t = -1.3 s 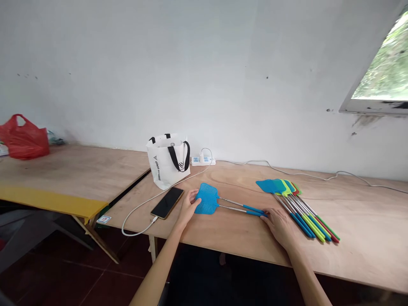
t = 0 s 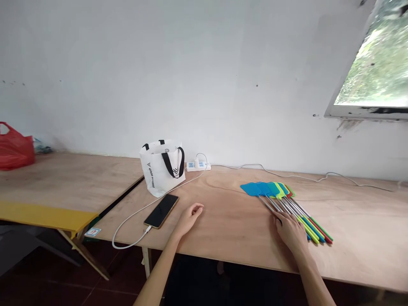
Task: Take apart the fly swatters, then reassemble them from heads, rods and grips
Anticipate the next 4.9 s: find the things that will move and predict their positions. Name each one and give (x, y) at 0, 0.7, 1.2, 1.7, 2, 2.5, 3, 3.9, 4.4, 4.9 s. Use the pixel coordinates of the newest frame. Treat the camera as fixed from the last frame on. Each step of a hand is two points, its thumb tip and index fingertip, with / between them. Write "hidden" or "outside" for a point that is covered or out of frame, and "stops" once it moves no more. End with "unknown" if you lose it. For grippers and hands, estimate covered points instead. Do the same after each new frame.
pair of blue fly swatters: (263, 198) (268, 200) (268, 200) (268, 200) (271, 199) hidden hidden hidden hidden hidden
stack of blue swatter heads: (260, 189) (260, 189) (260, 189) (260, 189) (260, 189) (263, 189) (244, 181) (216, 225) (209, 235) (197, 276)
bunch of rods with blue grips: (286, 219) (286, 219) (286, 219) (286, 219) (282, 211) (279, 211) (259, 207) (247, 228) (252, 236) (262, 272)
left hand: (203, 208)/(205, 209) (206, 216)/(210, 211) (206, 215)/(210, 211) (206, 215)/(210, 211) (206, 215)/(209, 211) (206, 215)/(210, 211) (211, 210)/(212, 206) (207, 232)/(230, 209) (199, 224)/(216, 207) (179, 254)/(211, 236)
right hand: (277, 218)/(272, 213) (244, 226)/(239, 215) (246, 224)/(239, 216) (286, 221)/(284, 211) (287, 224)/(283, 214) (282, 215)/(284, 210) (269, 211)/(265, 211) (251, 236)/(235, 221) (232, 241)/(224, 235) (237, 275)/(233, 285)

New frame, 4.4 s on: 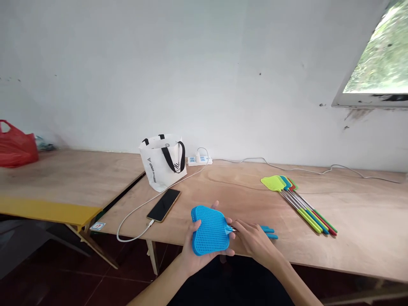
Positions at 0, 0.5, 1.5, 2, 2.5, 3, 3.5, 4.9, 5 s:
stack of blue swatter heads: (210, 229) (199, 272) hidden hidden (207, 170) (205, 174) stops
bunch of rods with blue grips: (255, 231) (265, 268) (271, 212) (273, 200) (268, 215) (264, 214) (242, 191) stops
left hand: (200, 218)/(217, 201) (180, 248)/(212, 230) unknown
right hand: (234, 233)/(226, 228) (239, 267)/(235, 276) unknown

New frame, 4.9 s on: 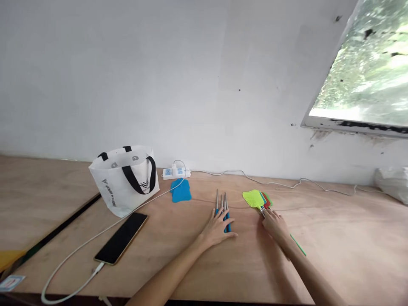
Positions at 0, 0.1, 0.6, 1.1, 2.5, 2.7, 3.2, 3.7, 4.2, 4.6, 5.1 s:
bunch of rods with blue grips: (222, 212) (223, 211) (221, 216) (214, 231) stops
stack of lime and blue swatter heads: (254, 199) (254, 199) (251, 196) (209, 202) (170, 272) outside (179, 238) (190, 207) (186, 200) (184, 207) (178, 214)
bunch of rods with lime and blue grips: (266, 213) (266, 213) (275, 223) (244, 234) (229, 286) outside (292, 245) (252, 227) (250, 228) (252, 230) (219, 237)
left hand: (240, 238)/(236, 221) (240, 235)/(235, 221) (228, 232)/(225, 218) (184, 214)/(207, 217) (153, 255)/(189, 244) outside/(175, 281) unknown
right hand: (268, 220)/(262, 216) (267, 219)/(261, 216) (263, 216)/(262, 212) (232, 226)/(229, 228) (205, 275)/(201, 281) outside (282, 240)/(282, 237) (256, 213)/(251, 215) (251, 220)/(246, 222) (255, 218)/(249, 219) (220, 228)/(215, 232)

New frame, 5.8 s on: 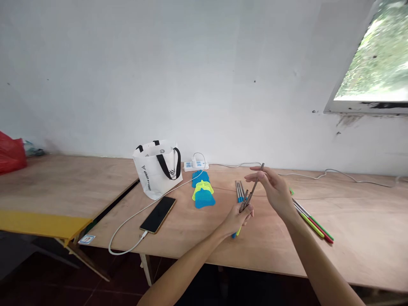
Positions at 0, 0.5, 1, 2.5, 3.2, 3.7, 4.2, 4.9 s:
bunch of rods with lime and blue grips: (243, 212) (243, 214) (244, 214) (254, 202) stops
stack of lime, red and green swatter heads: (276, 188) (276, 188) (276, 188) (276, 188) (262, 185) (211, 228) (199, 249) (189, 277)
bunch of rods with lime, red and green grips: (310, 220) (310, 220) (310, 220) (310, 220) (290, 209) (239, 230) (234, 245) (257, 261)
left hand: (253, 206)/(252, 217) (251, 208)/(250, 219) (252, 220)/(249, 226) (254, 224)/(249, 203) (232, 199)/(232, 196) (202, 249)/(235, 219) (193, 243)/(217, 216) outside/(210, 251)
right hand: (262, 171)/(253, 170) (254, 185)/(251, 194) (251, 198)/(243, 199) (280, 199)/(281, 193) (280, 206)/(275, 201) (240, 228)/(234, 228) (230, 247)/(226, 252) (237, 270)/(237, 284)

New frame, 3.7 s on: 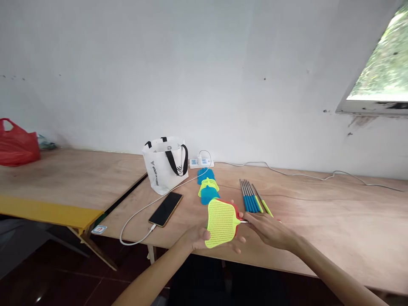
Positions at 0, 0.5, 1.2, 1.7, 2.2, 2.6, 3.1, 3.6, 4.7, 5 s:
stack of lime and blue swatter heads: (209, 191) (209, 191) (209, 191) (209, 191) (209, 191) (209, 191) (209, 171) (208, 171) stops
stack of lime, red and green swatter heads: (222, 223) (210, 242) (206, 267) (189, 247) (213, 205) (213, 188) (209, 178) (210, 177) (212, 184) (211, 183)
bunch of rods with lime, red and green grips: (263, 224) (252, 239) (273, 255) (304, 230) (357, 226) (330, 218) (313, 217) (313, 220) (285, 193) (272, 192)
left hand: (212, 242)/(243, 216) (202, 237)/(224, 212) (190, 295)/(219, 245) unknown
right hand: (247, 225)/(240, 225) (237, 242)/(232, 248) (246, 264)/(245, 277) (261, 237)/(263, 249) (344, 226)/(342, 227) (324, 226)/(320, 223) (317, 230)/(309, 225) (318, 241)/(310, 231) (276, 173)/(274, 178) (259, 177)/(259, 181)

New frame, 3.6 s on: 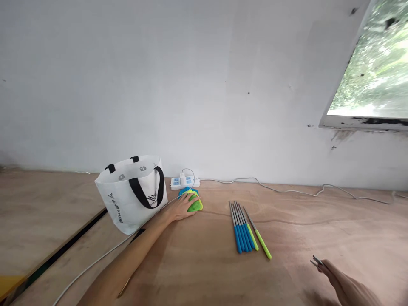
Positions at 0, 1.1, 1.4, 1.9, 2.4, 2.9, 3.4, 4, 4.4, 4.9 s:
bunch of rods with blue grips: (239, 229) (239, 229) (239, 229) (239, 229) (240, 223) (237, 222) (230, 220) (217, 215) stops
bunch of rods with lime and blue grips: (254, 232) (254, 232) (254, 232) (254, 232) (253, 232) (246, 227) (239, 225) (225, 218) stops
stack of lime, red and green swatter heads: (194, 203) (197, 212) (195, 211) (189, 210) (189, 214) stops
bunch of rods with lime, red and green grips: (324, 268) (282, 233) (268, 229) (266, 232) (262, 230) (252, 224) (246, 222) (232, 216) (229, 214) (228, 214)
left hand: (197, 212)/(201, 199) (203, 226)/(208, 213) (203, 224)/(208, 216) (206, 218)/(209, 205) (264, 262)/(260, 232) (261, 255)/(256, 230) (253, 248)/(249, 228) (231, 233)/(231, 222) (234, 232)/(231, 220) (230, 230)/(228, 221)
right hand: (328, 284)/(316, 268) (270, 197)/(268, 202) (252, 199)/(251, 203) (256, 207)/(254, 206) (266, 231)/(263, 224) (254, 220)/(251, 213) (248, 220)/(247, 213) (235, 215)/(233, 207) (232, 216)/(231, 209) (230, 219)/(226, 215)

